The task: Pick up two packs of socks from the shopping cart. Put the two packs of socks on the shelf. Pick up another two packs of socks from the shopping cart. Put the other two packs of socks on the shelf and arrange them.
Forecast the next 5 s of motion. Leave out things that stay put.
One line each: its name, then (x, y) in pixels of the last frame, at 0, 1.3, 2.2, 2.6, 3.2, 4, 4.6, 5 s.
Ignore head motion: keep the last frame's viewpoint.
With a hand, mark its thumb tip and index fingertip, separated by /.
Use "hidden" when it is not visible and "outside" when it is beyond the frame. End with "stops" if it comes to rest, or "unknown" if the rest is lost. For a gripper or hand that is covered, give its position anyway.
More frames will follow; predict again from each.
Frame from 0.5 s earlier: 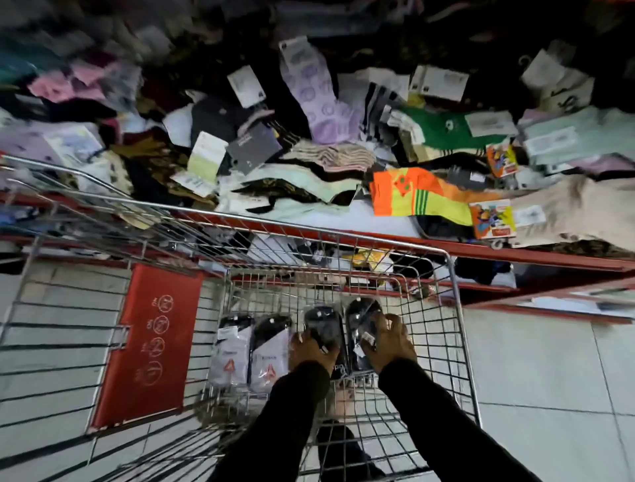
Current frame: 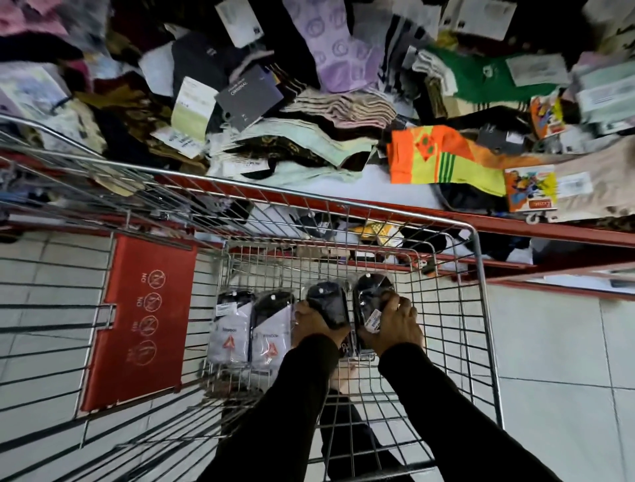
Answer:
grey and black Reebok sock pack: (230, 328) hidden hidden hidden (225, 313) (246, 312) (200, 233) hidden
grey and black Reebok sock pack: (271, 331) (271, 331) (271, 331) (271, 331) (275, 318) (309, 304) (340, 224) hidden

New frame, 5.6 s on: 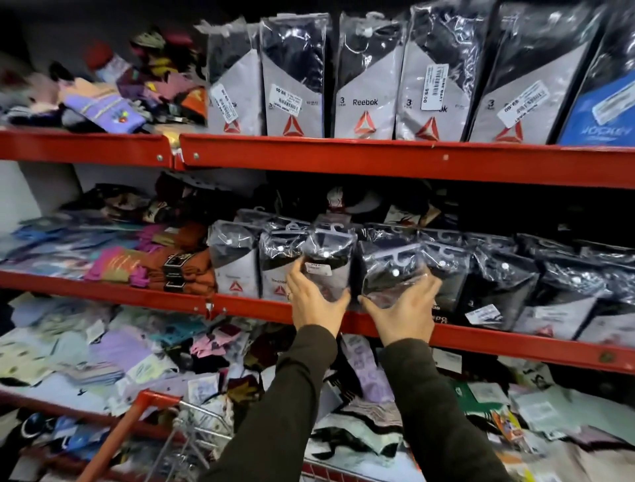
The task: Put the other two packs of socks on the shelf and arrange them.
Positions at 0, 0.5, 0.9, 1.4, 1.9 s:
grey and black Reebok sock pack: (393, 273) (383, 278) (382, 277) (382, 277) (376, 273)
left hand: (349, 293)/(304, 264) (343, 301)/(302, 265) (342, 284)/(346, 224) (335, 286)/(349, 232) (423, 288)/(434, 222)
right hand: (362, 298)/(423, 271) (367, 306)/(417, 274) (374, 278)/(382, 220) (375, 286)/(373, 233) (451, 297)/(473, 224)

